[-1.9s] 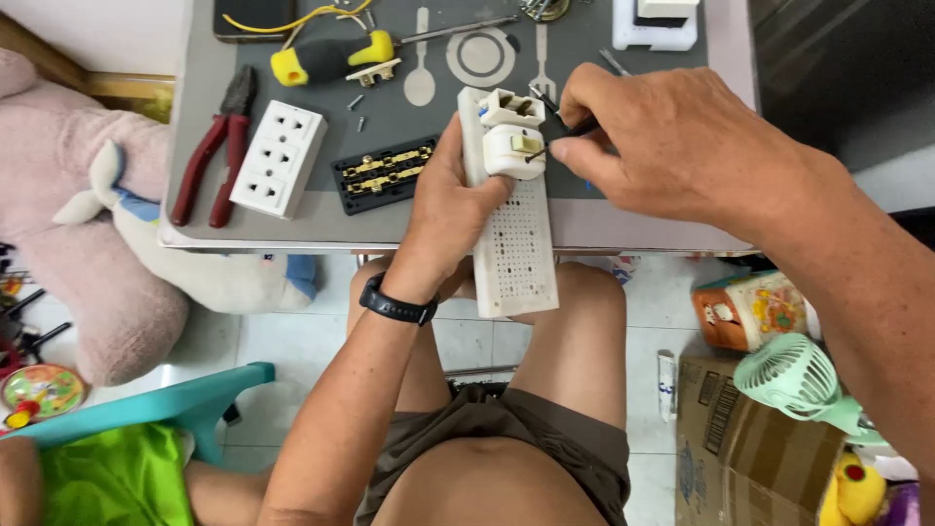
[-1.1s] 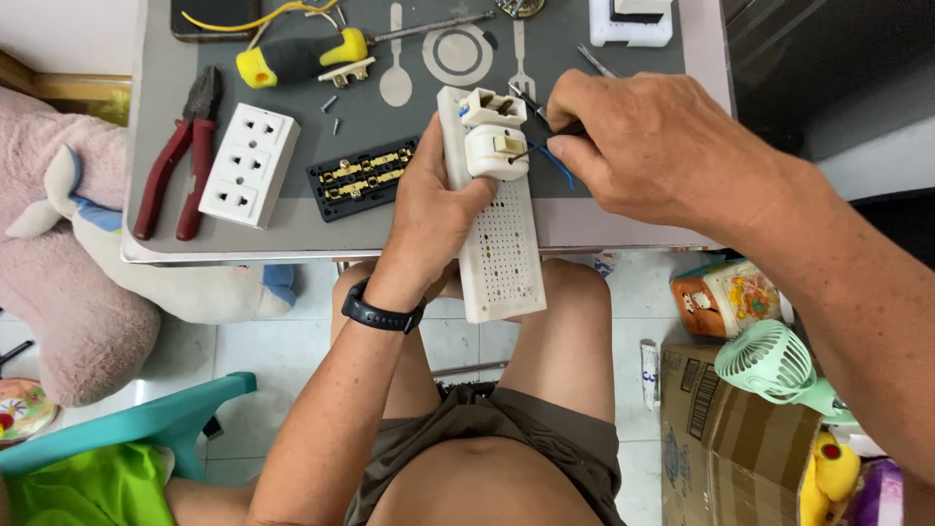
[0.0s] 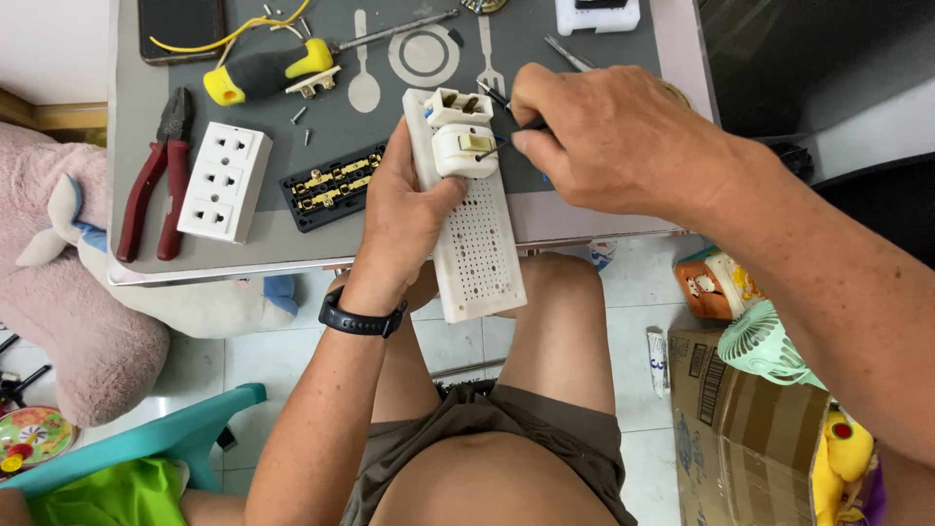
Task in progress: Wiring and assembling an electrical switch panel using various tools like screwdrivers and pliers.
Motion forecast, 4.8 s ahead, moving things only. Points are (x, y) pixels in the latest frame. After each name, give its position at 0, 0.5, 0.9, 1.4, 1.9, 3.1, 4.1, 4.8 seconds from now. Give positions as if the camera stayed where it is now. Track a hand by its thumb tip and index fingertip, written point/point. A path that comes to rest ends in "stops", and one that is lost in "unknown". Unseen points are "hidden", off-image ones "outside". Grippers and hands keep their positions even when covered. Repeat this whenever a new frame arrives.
white switch panel: (465, 203) (464, 203) (455, 193) (482, 220) (519, 223) (520, 232) (536, 244) (534, 250)
thin black screwdriver: (505, 143) (492, 151) (687, 128) (567, 201) (596, 282) (596, 290) (612, 293) (608, 299)
left hand: (461, 179)/(454, 107) (462, 180)/(447, 105) (454, 192)/(416, 102) (477, 238)/(424, 125) (499, 266)/(407, 116) (545, 285)/(471, 211) (496, 241)/(497, 166) (484, 236)/(494, 164)
right hand: (526, 139)/(545, 123) (500, 130)/(544, 127) (629, 111)/(621, 120) (581, 252)/(572, 219) (561, 281)/(553, 229) (563, 289)/(547, 246) (578, 295)/(566, 242) (574, 302)/(559, 248)

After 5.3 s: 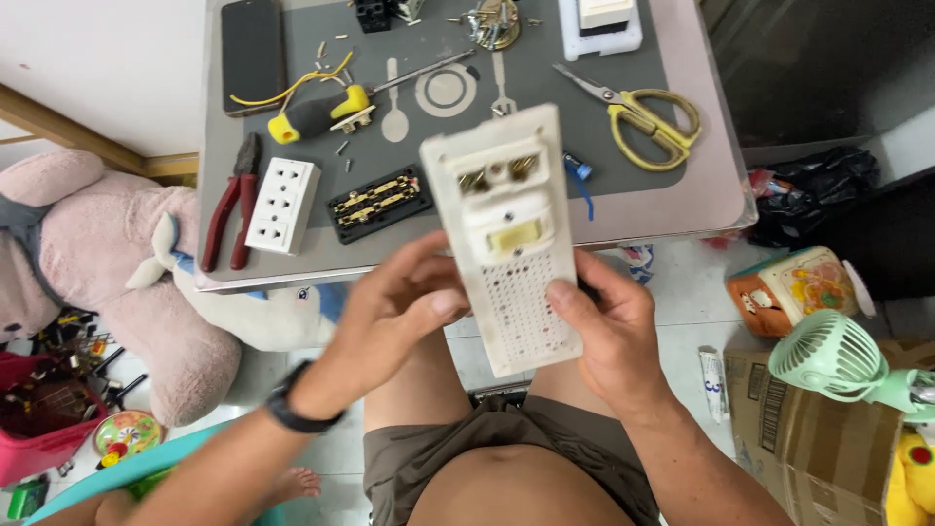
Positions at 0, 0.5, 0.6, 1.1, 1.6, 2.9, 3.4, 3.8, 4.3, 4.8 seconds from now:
white switch panel: (505, 241) (495, 265) (493, 265) (496, 270) (488, 272) (459, 256) (410, 244) (223, 238) (489, 170) (506, 170)
thin black screwdriver: (587, 289) (616, 297) (582, 299) (485, 249) (479, 238) hidden (544, 307) (574, 175) (569, 117) (578, 136)
left hand: (450, 303)/(467, 235) (493, 279)/(499, 243) (492, 279)/(496, 246) (493, 283)/(501, 255) (485, 282)/(495, 256) (435, 249)/(458, 228) (349, 228)/(480, 173) (168, 241)/(265, 265) (493, 139)/(482, 139) (455, 174)/(425, 140)
right hand: (555, 287)/(540, 246) (631, 296)/(645, 254) (591, 288)/(596, 273) (547, 231)/(549, 245) (552, 227)/(542, 223) unknown

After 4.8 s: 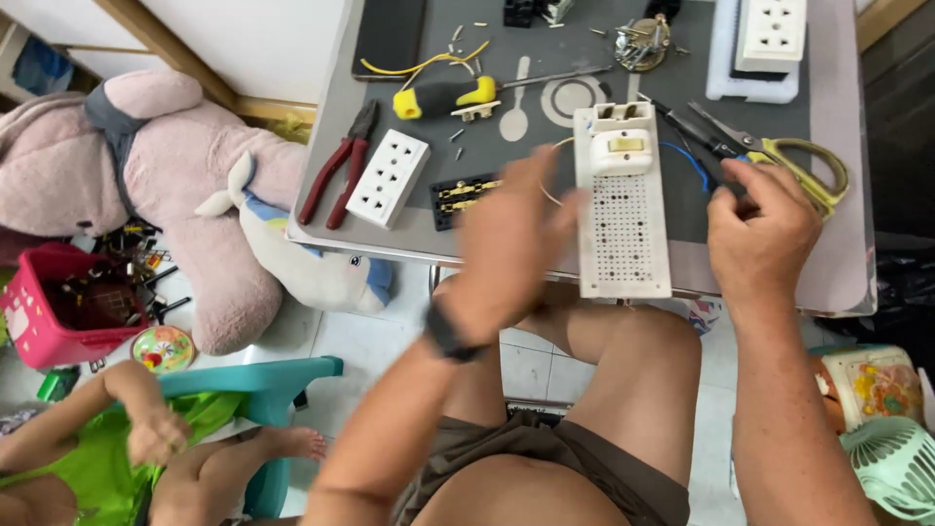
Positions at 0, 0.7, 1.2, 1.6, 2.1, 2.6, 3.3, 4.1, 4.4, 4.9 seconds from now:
thin black screwdriver: (728, 184) (713, 171) (706, 167) (716, 188) stops
yellow wire: (425, 64) (461, 56) (462, 10) (500, 97) (504, 207) (553, 295) (648, 379) (653, 362) (636, 317) (662, 368)
black socket base with brass contacts: (463, 200) (463, 200) (463, 200) (463, 200) (463, 200) (463, 200) (463, 200) (477, 187) (524, 242) (548, 238)
left hand: (578, 190)/(555, 149) (438, 62)/(431, 46) (443, 31)/(440, 39) (511, 99)/(505, 121) (505, 203)/(506, 193) (548, 311)/(553, 300) (536, 375)/(531, 392) (449, 211)/(476, 190) (486, 279)/(528, 226) (529, 270)/(500, 209)
right hand: (737, 191)/(727, 162) (751, 178)/(740, 159) (768, 167)/(755, 147) (712, 205)/(701, 176) (485, 300)/(472, 324) (572, 309)/(562, 273) (757, 367)/(726, 369) (661, 372)/(664, 360) (661, 330)/(649, 315) (679, 290)/(664, 291)

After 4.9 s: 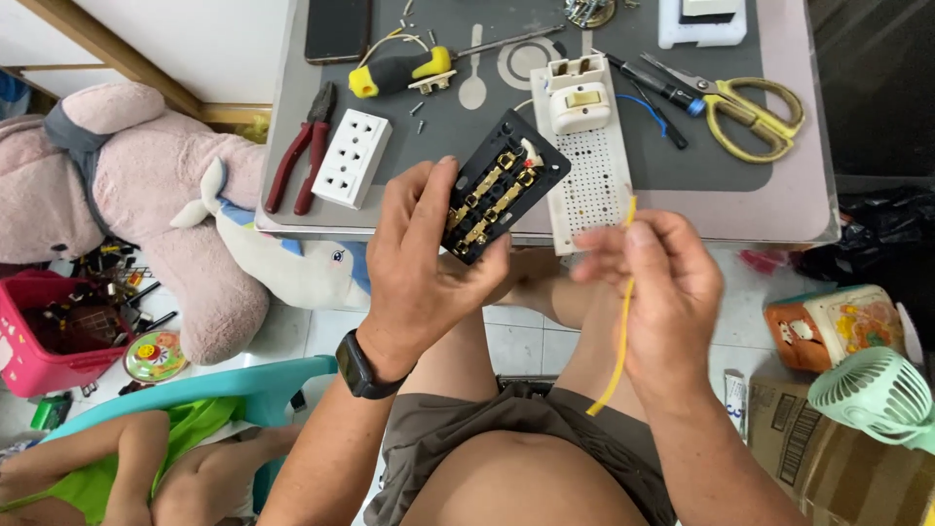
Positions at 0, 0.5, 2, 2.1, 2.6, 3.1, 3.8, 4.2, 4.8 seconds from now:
yellow wire: (627, 307) (567, 250) hidden (582, 333) (489, 309) (471, 285) (546, 362) (552, 344) (585, 328)
black socket base with brass contacts: (498, 187) (531, 205) (560, 282) (479, 282) (385, 295) (421, 317) (544, 297) (537, 279) (561, 270)
left hand: (490, 227)/(449, 163) (518, 264)/(488, 192) (475, 279)/(474, 220) (436, 266)/(449, 210) (440, 249)/(452, 232) (472, 256)/(479, 233) (484, 287)/(511, 257) (501, 263)/(506, 247) (506, 257)/(515, 248)
right hand: (636, 230)/(623, 234) (590, 173)/(578, 179) (578, 269)/(573, 263) (579, 259)/(567, 256) (526, 311)/(526, 306) (503, 280)/(505, 287) (553, 282)/(536, 275) (564, 267)/(531, 247) (616, 254)/(577, 254)

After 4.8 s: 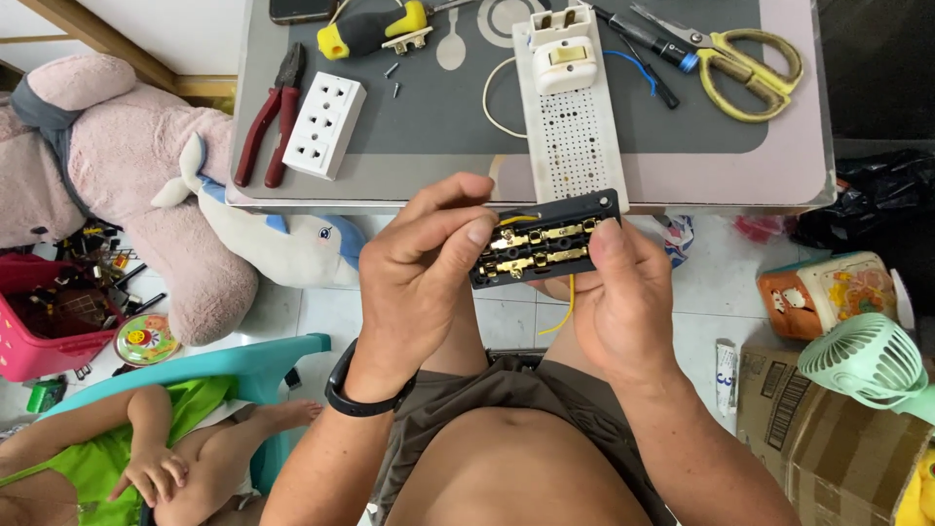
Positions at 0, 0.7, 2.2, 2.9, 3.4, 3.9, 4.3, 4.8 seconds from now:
yellow wire: (570, 300) (567, 306) (595, 349) (614, 372) (554, 259) (607, 351) (490, 252) (502, 195)
black socket base with brass contacts: (544, 240) (546, 236) (556, 293) (555, 357) (561, 277) (561, 303) (503, 281) (455, 138)
left hand: (486, 227)/(495, 217) (499, 238)/(500, 239) (512, 268)/(510, 275) (555, 334)/(543, 340) (554, 303)/(528, 248) (534, 300)/(536, 280) (499, 313)/(475, 239) (457, 170)/(441, 123)
right hand: (602, 222)/(562, 223) (588, 266)/(559, 241) (543, 270)/(551, 247) (577, 271)/(539, 228) (612, 216)/(598, 177) (567, 233)/(551, 205) (569, 179)/(545, 158) (651, 70)/(666, 66)

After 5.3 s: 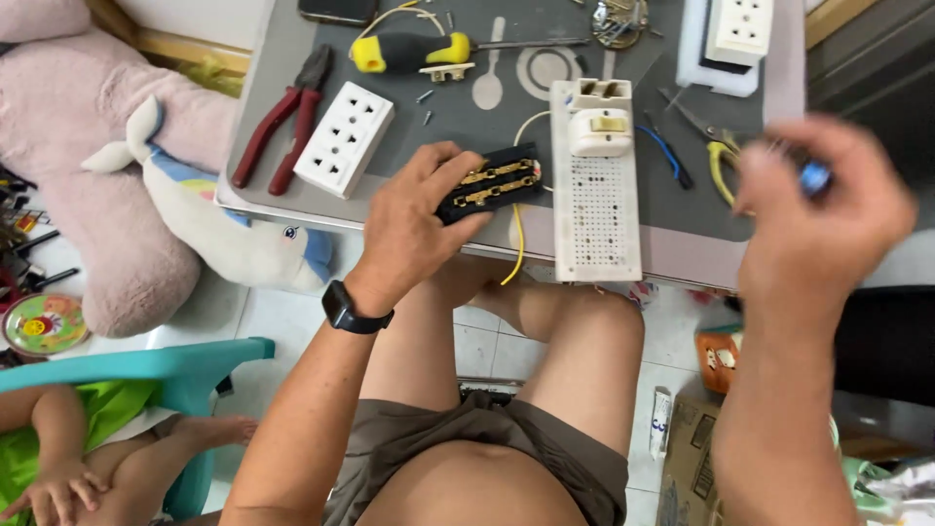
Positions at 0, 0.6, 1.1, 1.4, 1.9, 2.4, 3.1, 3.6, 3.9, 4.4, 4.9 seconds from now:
blue-capped precision screwdriver: (789, 164) (565, 207) (544, 193) (523, 146) (511, 125) (494, 131) (494, 125) (516, 122) (514, 116) (723, 196) (703, 172)
yellow wire: (520, 244) (521, 251) (522, 248) (517, 249) (517, 248) (517, 249) (515, 249) (516, 248) (520, 247) (504, 180) (514, 176)
black socket base with brass contacts: (491, 184) (493, 188) (494, 188) (486, 190) (490, 190) (492, 189) (491, 188) (490, 185) (490, 184) (446, 137) (414, 148)
left hand: (481, 214)/(478, 160) (482, 216)/(479, 165) (480, 216)/(478, 164) (479, 218)/(471, 161) (479, 216)/(468, 157) (478, 216)/(465, 157) (481, 218)/(463, 156) (479, 217)/(464, 157) (479, 217)/(466, 158) (463, 169)/(419, 143) (388, 7)/(386, 5)
right hand: (746, 153)/(766, 130) (560, 198)/(570, 199) (532, 189)/(547, 175) (497, 157)/(540, 135) (491, 141)/(537, 107) (476, 140)/(522, 103) (489, 133)/(520, 107) (494, 127)/(549, 111) (482, 121)/(551, 120) (730, 219)/(726, 188) (707, 224)/(700, 203)

